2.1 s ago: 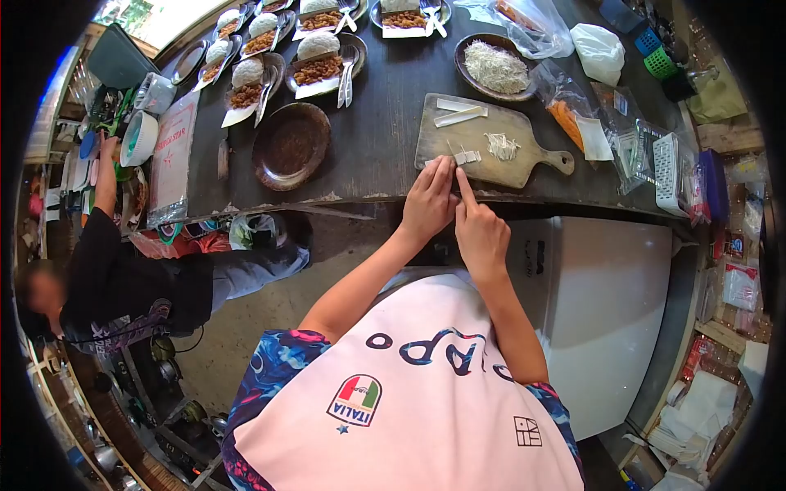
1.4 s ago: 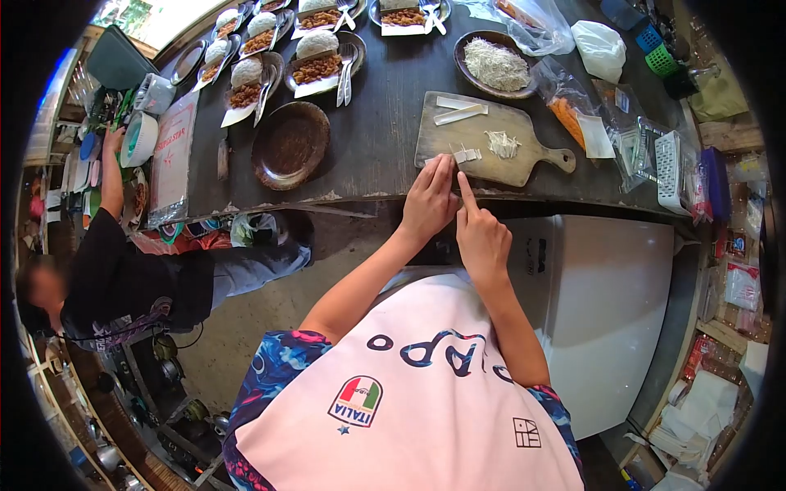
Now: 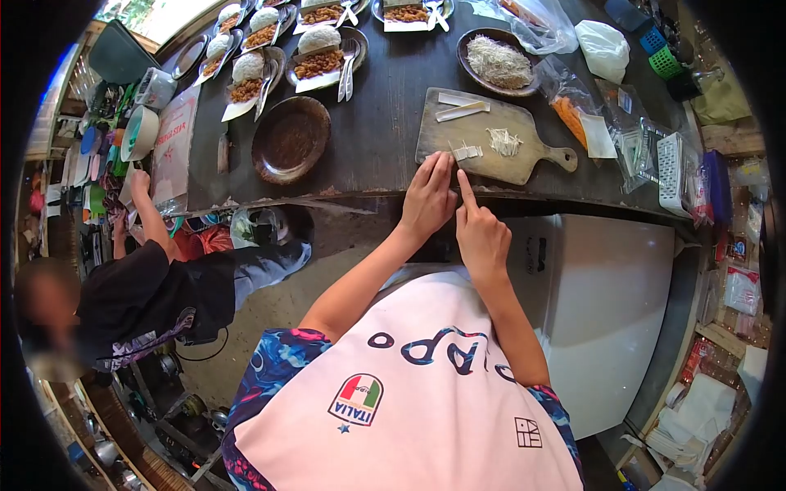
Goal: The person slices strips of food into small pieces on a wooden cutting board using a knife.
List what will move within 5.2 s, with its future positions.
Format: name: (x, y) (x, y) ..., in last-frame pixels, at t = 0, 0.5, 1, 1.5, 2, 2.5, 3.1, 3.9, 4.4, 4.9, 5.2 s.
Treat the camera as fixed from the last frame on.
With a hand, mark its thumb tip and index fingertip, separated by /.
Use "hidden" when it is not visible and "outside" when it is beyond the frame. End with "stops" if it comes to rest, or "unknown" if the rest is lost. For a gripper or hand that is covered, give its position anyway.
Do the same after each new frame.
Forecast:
small kitchen knife: (457, 162) (453, 157) (456, 164) (454, 159) (453, 161) (452, 162) (463, 160) (478, 167) (477, 169) (470, 154) (470, 157)
pale food strip: (431, 157) (432, 157) (433, 157) (434, 157) (434, 156) (436, 155) (445, 158) (466, 156) stops
left hand: (447, 190)/(448, 157) (447, 190)/(448, 156) (445, 190)/(447, 159) (447, 188)/(447, 157) (445, 190)/(447, 159) (442, 184)/(447, 157) (434, 169)/(441, 158) (455, 180)/(467, 153) (461, 190)/(466, 156) stops
right hand: (460, 207)/(462, 173) (459, 202)/(461, 167) (460, 208)/(461, 175) (459, 202)/(460, 168) (459, 206)/(459, 172) (459, 206)/(459, 172) (483, 193)/(476, 167) (481, 212)/(483, 180) (480, 212)/(479, 178) (477, 201)/(477, 167) (478, 200)/(477, 166)

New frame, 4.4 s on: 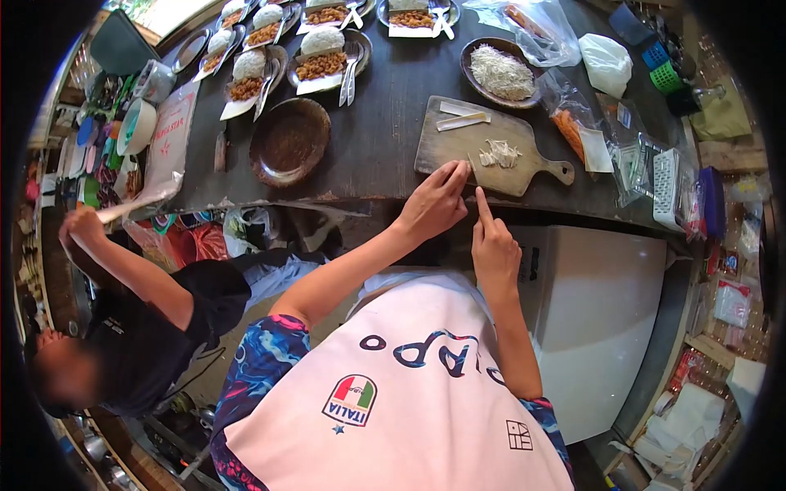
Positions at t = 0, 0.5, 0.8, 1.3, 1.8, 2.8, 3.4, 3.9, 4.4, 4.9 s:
small kitchen knife: (475, 179) (469, 164) (469, 168) (470, 173) (467, 166) stops

